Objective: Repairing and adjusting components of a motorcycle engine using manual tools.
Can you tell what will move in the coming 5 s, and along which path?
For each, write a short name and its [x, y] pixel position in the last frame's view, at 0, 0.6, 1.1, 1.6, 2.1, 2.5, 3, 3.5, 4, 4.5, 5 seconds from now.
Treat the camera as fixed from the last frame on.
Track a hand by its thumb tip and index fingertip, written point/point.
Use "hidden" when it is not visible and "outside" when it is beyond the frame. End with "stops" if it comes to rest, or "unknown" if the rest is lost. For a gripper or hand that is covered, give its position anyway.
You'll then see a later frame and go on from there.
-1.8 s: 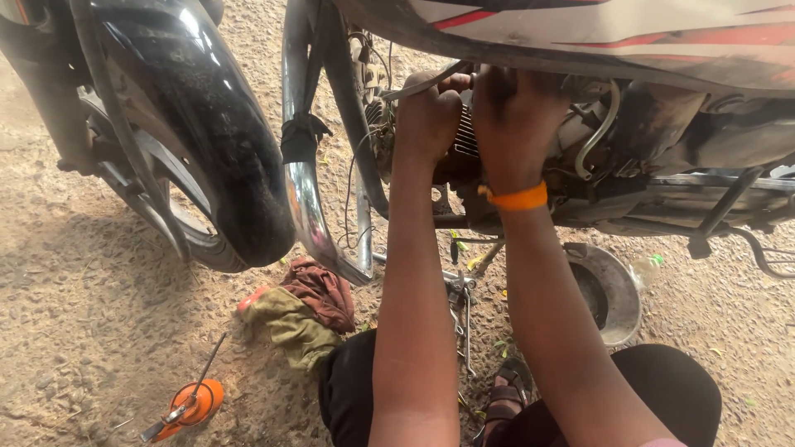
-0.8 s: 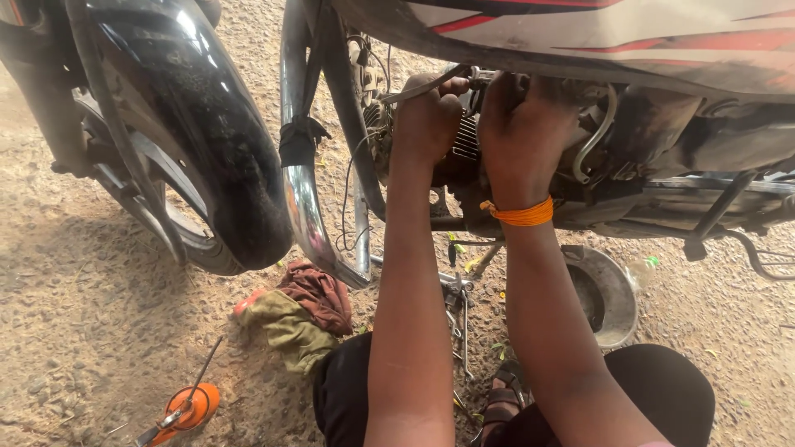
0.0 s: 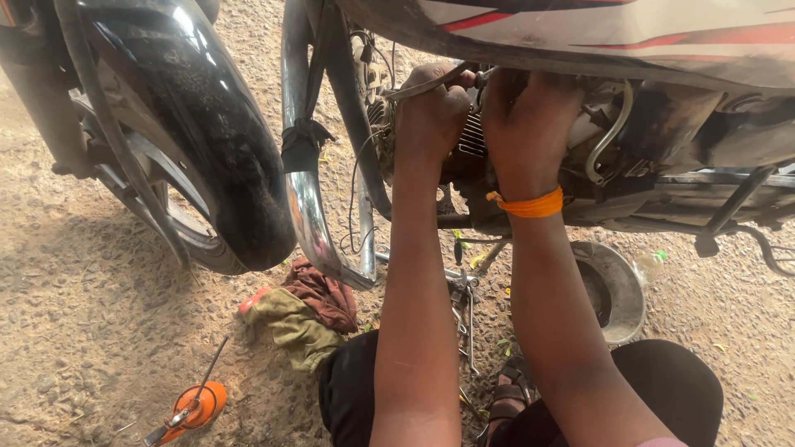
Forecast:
small steel spanner: [478, 92] [474, 116] [485, 137] [463, 124] [478, 90] [500, 108] [463, 127] [470, 119] [444, 102] [450, 102] [456, 94]
left hand: [454, 92]/[469, 82] [467, 89]/[475, 87] [484, 96]/[478, 107] [473, 93]/[473, 102] [458, 74]/[450, 74] [475, 79]/[468, 78] [452, 90]/[448, 90] [470, 86]/[469, 87] [466, 72]/[451, 69] [463, 81]/[448, 74] [460, 94]/[451, 95]
right hand: [503, 70]/[505, 79] [464, 142]/[470, 153] [475, 150]/[485, 156] [503, 224]/[508, 220] [515, 237]/[515, 226] [513, 236]/[516, 228] [505, 237]/[505, 226] [501, 238]/[502, 233] stops

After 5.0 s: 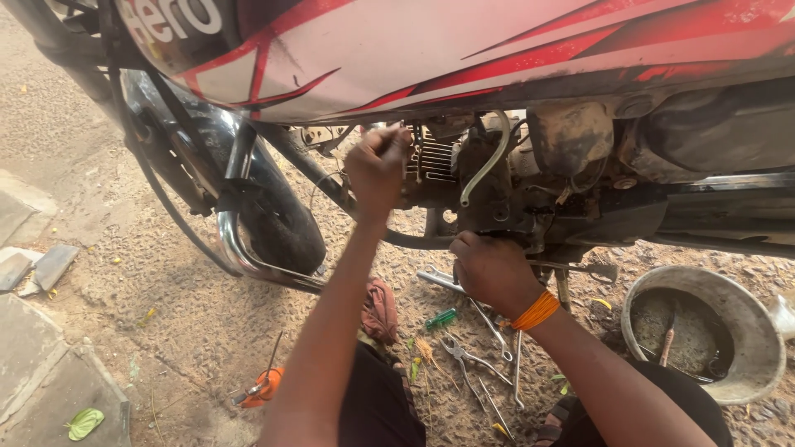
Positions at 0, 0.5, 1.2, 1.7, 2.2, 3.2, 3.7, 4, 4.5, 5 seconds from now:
small steel spanner: [404, 132] [395, 141] hidden hidden [444, 180] [434, 180] [428, 180] [406, 157] [432, 176] [455, 164]
right hand: [460, 258]/[459, 254] [460, 261]/[459, 255] [454, 277]/[452, 257] unknown

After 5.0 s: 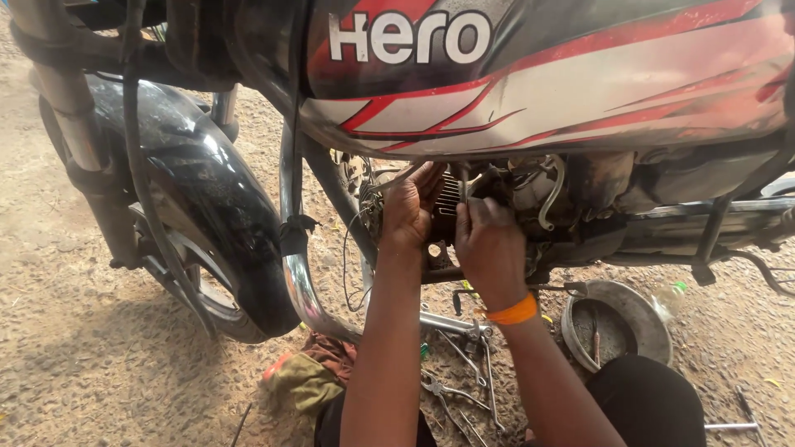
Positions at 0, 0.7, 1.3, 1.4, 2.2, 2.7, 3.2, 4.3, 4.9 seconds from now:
small steel spanner: [463, 190] [455, 170] [461, 171] [462, 171] [469, 173] [455, 162] [439, 194] [435, 186] [441, 191]
left hand: [424, 163]/[433, 157] [435, 161]/[430, 155] [432, 160]/[431, 154] [431, 159]/[432, 154] [431, 156]/[432, 153] [434, 157]/[429, 151] [434, 157]/[428, 152] [432, 150]/[433, 145] [428, 150]/[428, 139]
right hand: [460, 209]/[468, 213] [459, 169]/[465, 163] [449, 156]/[456, 148] [448, 166]/[453, 158] [471, 175]/[479, 171] [442, 159]/[471, 140] [430, 208]/[441, 208] [431, 196]/[440, 197] [446, 214]/[449, 212]

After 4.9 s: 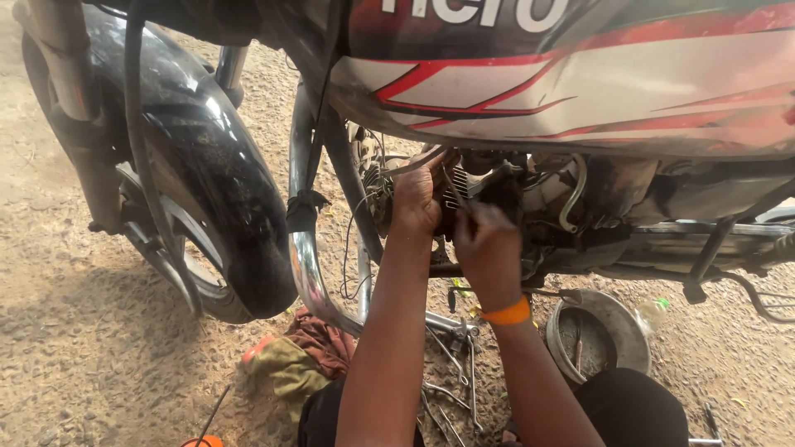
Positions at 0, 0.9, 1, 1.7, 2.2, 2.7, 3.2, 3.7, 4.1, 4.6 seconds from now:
small steel spanner: [455, 191] [449, 191] [451, 188] [466, 166] [457, 198] [470, 165] [452, 193] [474, 184] [464, 157] [448, 192]
right hand: [458, 215]/[461, 213] [446, 195]/[451, 203] [445, 203]/[450, 209] [467, 173]/[470, 184] [451, 220]/[456, 224] [468, 162]/[474, 171] [443, 200]/[452, 206] [477, 194]/[481, 194] [461, 153]/[466, 159] [438, 212]/[449, 213]

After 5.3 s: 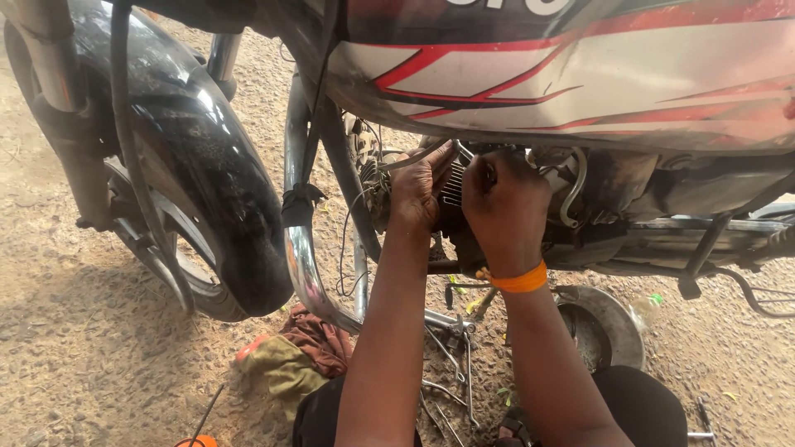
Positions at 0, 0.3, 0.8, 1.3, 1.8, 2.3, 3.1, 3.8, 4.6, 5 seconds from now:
small steel spanner: [470, 158] [462, 172] [452, 189] [456, 187] [452, 189] [428, 196] [446, 210] [441, 180] [426, 188] [454, 193]
left hand: [447, 146]/[442, 138] [447, 147]/[436, 141] [444, 148]/[447, 146] [445, 151]/[440, 146] [451, 161]/[425, 161] [436, 156]/[429, 156] [440, 176]/[448, 171] [444, 171]/[445, 172] [432, 154]/[429, 158] [457, 156]/[454, 165]
right hand: [478, 159]/[481, 167] [463, 135]/[472, 134] [445, 203]/[455, 212] [449, 209]/[457, 216] [459, 198]/[458, 195] [519, 174]/[478, 161] [469, 187]/[460, 182] [477, 188]/[470, 163] [471, 188]/[461, 160] [474, 191]/[463, 155]

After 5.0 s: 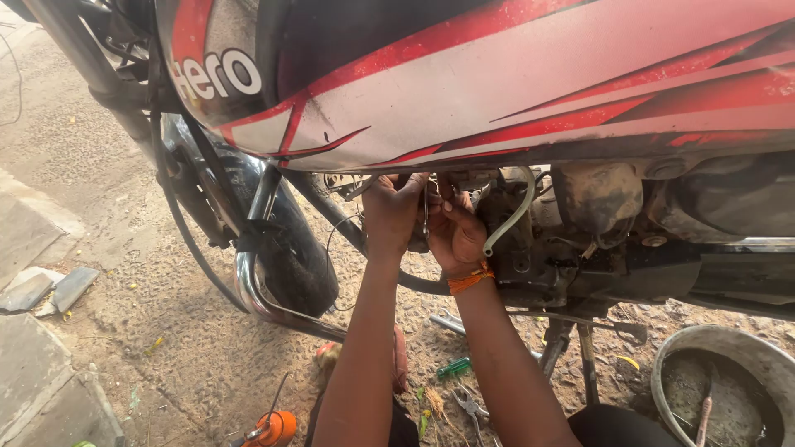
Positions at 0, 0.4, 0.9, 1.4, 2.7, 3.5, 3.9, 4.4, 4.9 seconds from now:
small steel spanner: [426, 206] [428, 192] [422, 188] [412, 183] hidden hidden hidden [437, 196] [426, 201]
left hand: [424, 170]/[428, 178] [426, 196]/[425, 169] [423, 183]/[430, 181] [425, 189]/[419, 189] [401, 163]/[408, 173] [415, 169]/[408, 171] [422, 168]/[419, 175] [451, 223]/[447, 203] [427, 227]/[421, 211]
right hand: [446, 205]/[442, 168] [462, 197]/[445, 170] [468, 195]/[454, 173] [463, 197]/[443, 170] [453, 200]/[447, 169] [451, 208]/[443, 167] stops

